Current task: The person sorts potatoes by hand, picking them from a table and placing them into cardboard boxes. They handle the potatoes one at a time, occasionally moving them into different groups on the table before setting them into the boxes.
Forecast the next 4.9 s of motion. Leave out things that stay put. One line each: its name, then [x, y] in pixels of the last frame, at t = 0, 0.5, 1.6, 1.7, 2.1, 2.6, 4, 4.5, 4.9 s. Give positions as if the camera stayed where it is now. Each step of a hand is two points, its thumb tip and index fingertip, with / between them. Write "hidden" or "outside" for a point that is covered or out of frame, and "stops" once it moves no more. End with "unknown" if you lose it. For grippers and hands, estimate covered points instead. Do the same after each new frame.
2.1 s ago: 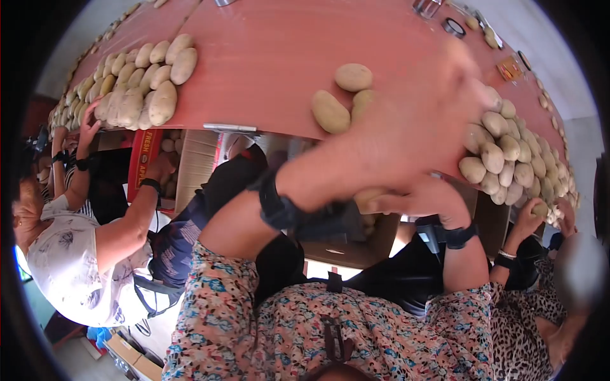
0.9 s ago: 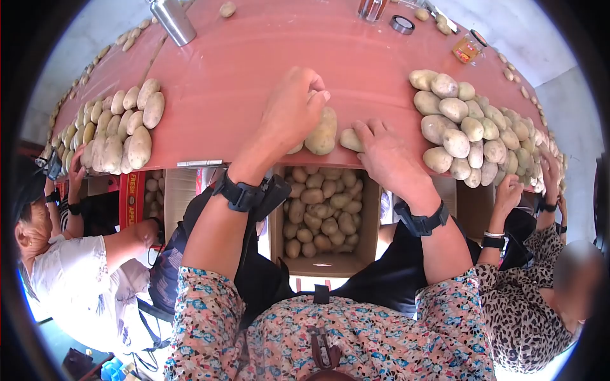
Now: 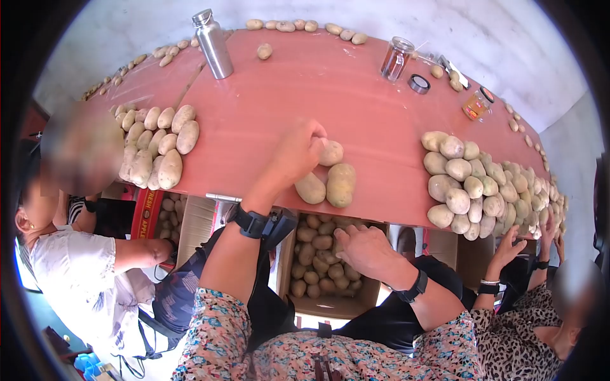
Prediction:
pale oblong potato: [310, 188] [310, 188] [310, 188] [310, 188] [310, 188] [310, 188] hidden [350, 256] hidden
small round tan potato: [330, 152] hidden [336, 269] [320, 271] hidden hidden hidden hidden hidden
large blotchy yellow potato: [340, 185] [340, 185] [340, 185] [340, 185] [340, 185] [340, 184] [341, 188] [362, 178] [365, 173]
left hand: [321, 141]/[319, 136] [326, 166]/[340, 153] [338, 252]/[342, 255] [324, 265]/[327, 259] [331, 273]/[334, 276] [334, 265]/[335, 265] [323, 195]/[316, 177] [349, 251]/[353, 241] [326, 229]/[320, 224]
right hand: [342, 255]/[346, 237] [333, 246]/[337, 233] [384, 199]/[385, 193] [383, 198]/[384, 192] [359, 207]/[365, 202] [349, 210]/[354, 199] [344, 204]/[332, 175] [371, 205]/[361, 177] [371, 207]/[362, 182]

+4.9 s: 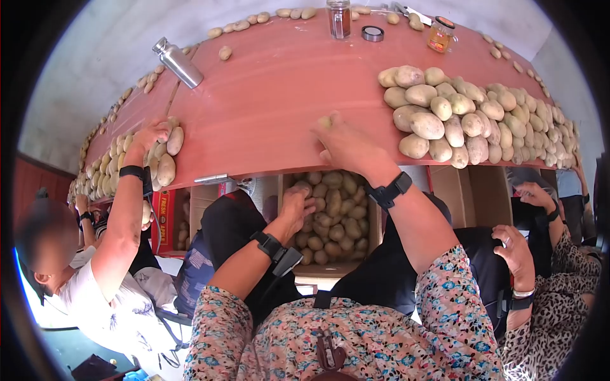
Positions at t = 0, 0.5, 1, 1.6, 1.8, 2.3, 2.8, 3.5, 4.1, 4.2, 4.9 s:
large blotchy yellow potato: [325, 125] [317, 149] [319, 225] [310, 232] [309, 231] hidden hidden hidden [331, 233] [325, 219] [324, 140]
left hand: [307, 188]/[305, 186] [303, 180]/[311, 183] [317, 210]/[320, 212] [307, 229]/[308, 232] [313, 221]/[307, 221] [320, 209]/[317, 201] [307, 206]/[305, 200] [309, 241]/[313, 226] [340, 231]/[338, 227] [334, 220]/[331, 214] [328, 131]/[328, 130]
right hand: [330, 151]/[315, 131] [324, 164]/[306, 142] [319, 171]/[314, 157] [329, 175]/[331, 161] [331, 176]/[332, 163] [347, 151]/[348, 147] [345, 160]/[345, 152] [344, 164]/[345, 157] [348, 164]/[347, 155] [345, 167]/[344, 158] [363, 126]/[363, 128]

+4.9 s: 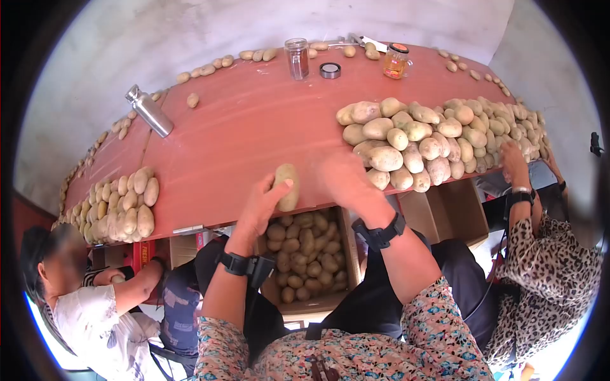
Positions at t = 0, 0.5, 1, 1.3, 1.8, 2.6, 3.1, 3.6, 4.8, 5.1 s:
large blotchy yellow potato: [287, 187] [337, 180] [343, 183] stops
pale oval potato: hidden hidden hidden hidden hidden hidden [304, 200] [327, 190] stops
left hand: [290, 180]/[291, 177] [339, 181]/[328, 162] [342, 197]/[336, 169] [325, 185]/[317, 169] [297, 243]/[302, 244] [313, 254]/[316, 239] [301, 199]/[295, 181] [326, 191]/[323, 182] [305, 268]/[297, 261] [288, 260]/[277, 259]
right hand: [323, 168]/[323, 170] [331, 139]/[328, 137] [320, 151]/[320, 150] [322, 146]/[319, 149] [316, 138]/[307, 146] [338, 126]/[329, 134] [355, 119]/[344, 126] [339, 133]/[333, 136] [325, 142]/[323, 150] [327, 142]/[327, 149]

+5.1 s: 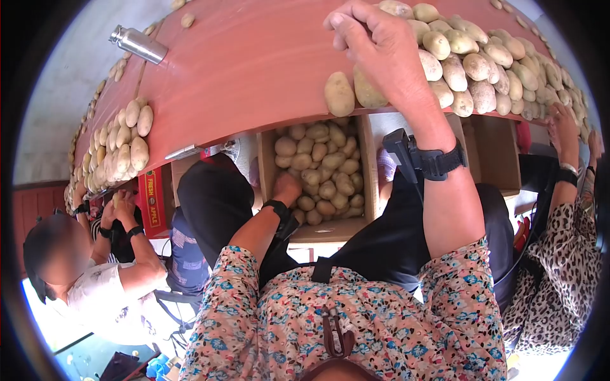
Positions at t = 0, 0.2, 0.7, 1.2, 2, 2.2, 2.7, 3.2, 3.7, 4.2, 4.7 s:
pale oval potato: [339, 94] [339, 94] [339, 94] [339, 94] [346, 61] [348, 53] [352, 34] [345, 53] [337, 57] [345, 62] [345, 62]
large pinkish potato: hidden hidden hidden hidden [288, 108] [300, 104] [339, 96] [335, 93] [329, 94] stops
left hand: [299, 180]/[287, 179] [302, 185]/[295, 186] [294, 179]/[289, 173] [296, 187]/[285, 181] [284, 105]/[276, 110] [297, 101]/[289, 102] [337, 94]/[321, 90] [332, 98]/[320, 91] [309, 122]/[306, 115] [338, 193]/[347, 182] [326, 185]/[327, 185]
right hand: [337, 17]/[337, 29] [338, 20]/[338, 32] [320, 34]/[322, 36] [337, 25]/[334, 31] [335, 107]/[331, 86] [344, 77]/[336, 64] [367, 35]/[360, 17] [351, 46]/[347, 43] [347, 70]/[341, 60] [356, 20]/[354, 16] outside

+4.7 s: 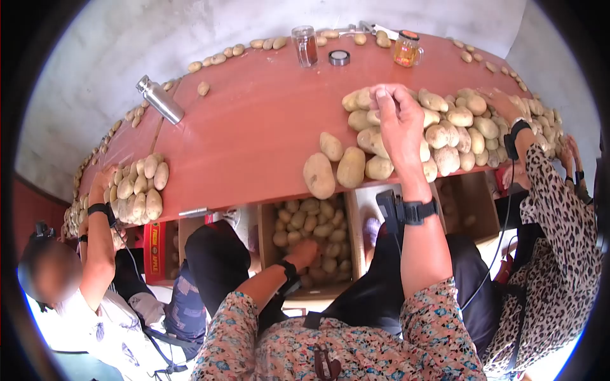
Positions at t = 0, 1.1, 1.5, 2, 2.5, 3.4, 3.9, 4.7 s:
small tan oval potato: hidden hidden hidden hidden hidden [332, 265] [291, 120] [319, 113]
small pale yellow potato: hidden hidden hidden hidden hidden hidden [277, 144] [309, 135]
left hand: [317, 251]/[318, 251] [341, 120]/[338, 120] [333, 123]/[332, 117] [339, 215]/[341, 214] [331, 244]/[340, 230] [325, 270]/[327, 251] [302, 117]/[287, 115] [310, 123]/[310, 120]
right hand: [380, 92]/[373, 91] [369, 98]/[362, 97] [364, 101]/[358, 100] [374, 97]/[365, 103] [356, 102]/[352, 109] [352, 108]/[349, 109] [362, 102]/[358, 105] [359, 108]/[358, 108]

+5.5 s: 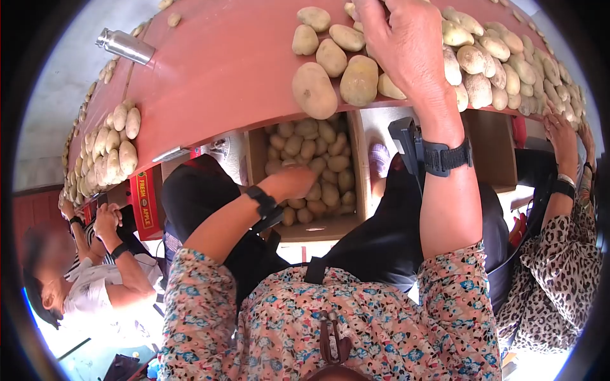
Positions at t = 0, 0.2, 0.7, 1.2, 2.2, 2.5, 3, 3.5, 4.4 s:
long smooth yellow potato: hidden hidden hidden hidden [269, 118] [277, 94] stops
left hand: [302, 188]/[302, 187] [326, 186]/[332, 181] [345, 185]/[348, 173] [349, 186]/[349, 178] [261, 123]/[269, 109] [292, 114]/[262, 91] [318, 166]/[321, 161] [329, 202]/[337, 196] [246, 169]/[233, 106]
right hand: outside outside/[357, 2] [353, 0]/[360, 5] [341, 12]/[355, 18] [335, 13]/[346, 14] [345, 21]/[350, 21] [343, 21]/[352, 27] [343, 28]/[350, 28] [325, 27]/[336, 26]

